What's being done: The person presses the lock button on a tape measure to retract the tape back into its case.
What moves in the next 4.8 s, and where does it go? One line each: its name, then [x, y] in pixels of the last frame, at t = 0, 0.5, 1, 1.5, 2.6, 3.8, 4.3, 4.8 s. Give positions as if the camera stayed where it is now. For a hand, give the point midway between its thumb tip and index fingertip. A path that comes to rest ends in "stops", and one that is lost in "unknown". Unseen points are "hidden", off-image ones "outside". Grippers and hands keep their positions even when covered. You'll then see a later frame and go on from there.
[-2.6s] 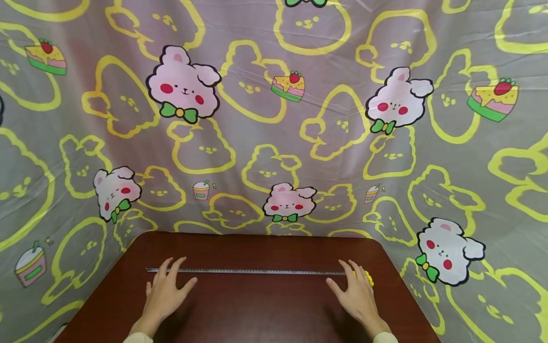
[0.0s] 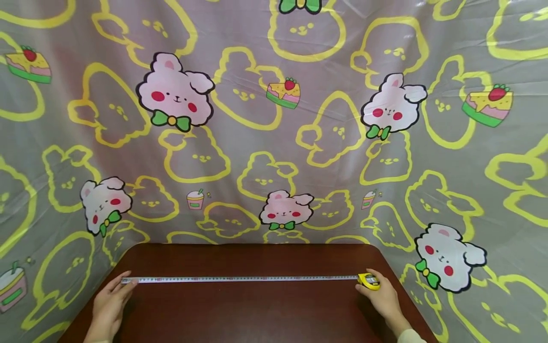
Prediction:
yellow tape measure: [369, 281] [379, 275] [385, 270] [386, 272] [372, 268] [359, 271] [353, 271] [344, 270]
left hand: [134, 275] [129, 269] [131, 262] [131, 261] [141, 266] [165, 263] [174, 262] [182, 261]
right hand: [363, 278] [369, 268] [376, 263] [379, 265] [365, 262] [349, 267] [343, 268] [334, 268]

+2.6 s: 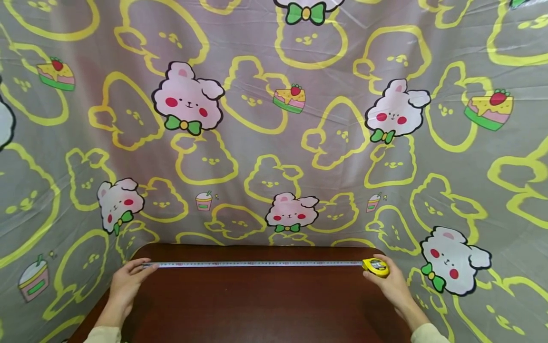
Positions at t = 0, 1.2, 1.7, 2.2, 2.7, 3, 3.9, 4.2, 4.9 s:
yellow tape measure: [375, 267] [361, 270] [355, 269] [346, 268] [340, 270] [335, 269] [318, 270] [313, 270] [302, 271]
left hand: [153, 263] [175, 260] [184, 259] [191, 259] [197, 260] [202, 260] [221, 262] [227, 263] [239, 264]
right hand: [369, 264] [353, 268] [348, 269] [338, 269] [331, 271] [328, 270] [310, 270] [305, 271] [295, 272]

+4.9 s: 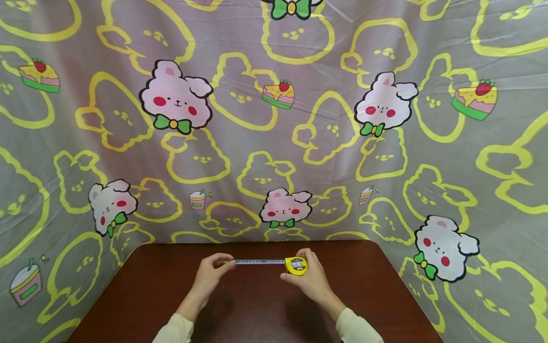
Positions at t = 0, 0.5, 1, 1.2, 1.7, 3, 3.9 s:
yellow tape measure: [296, 266] [293, 267] [286, 267] [282, 267] [278, 268] [279, 270] [275, 292]
left hand: [234, 261] [241, 263] [252, 264] [256, 263] [261, 262] [252, 259] [249, 262]
right hand: [289, 267] [285, 267] [278, 267] [275, 268] [270, 268] [271, 271] [268, 294]

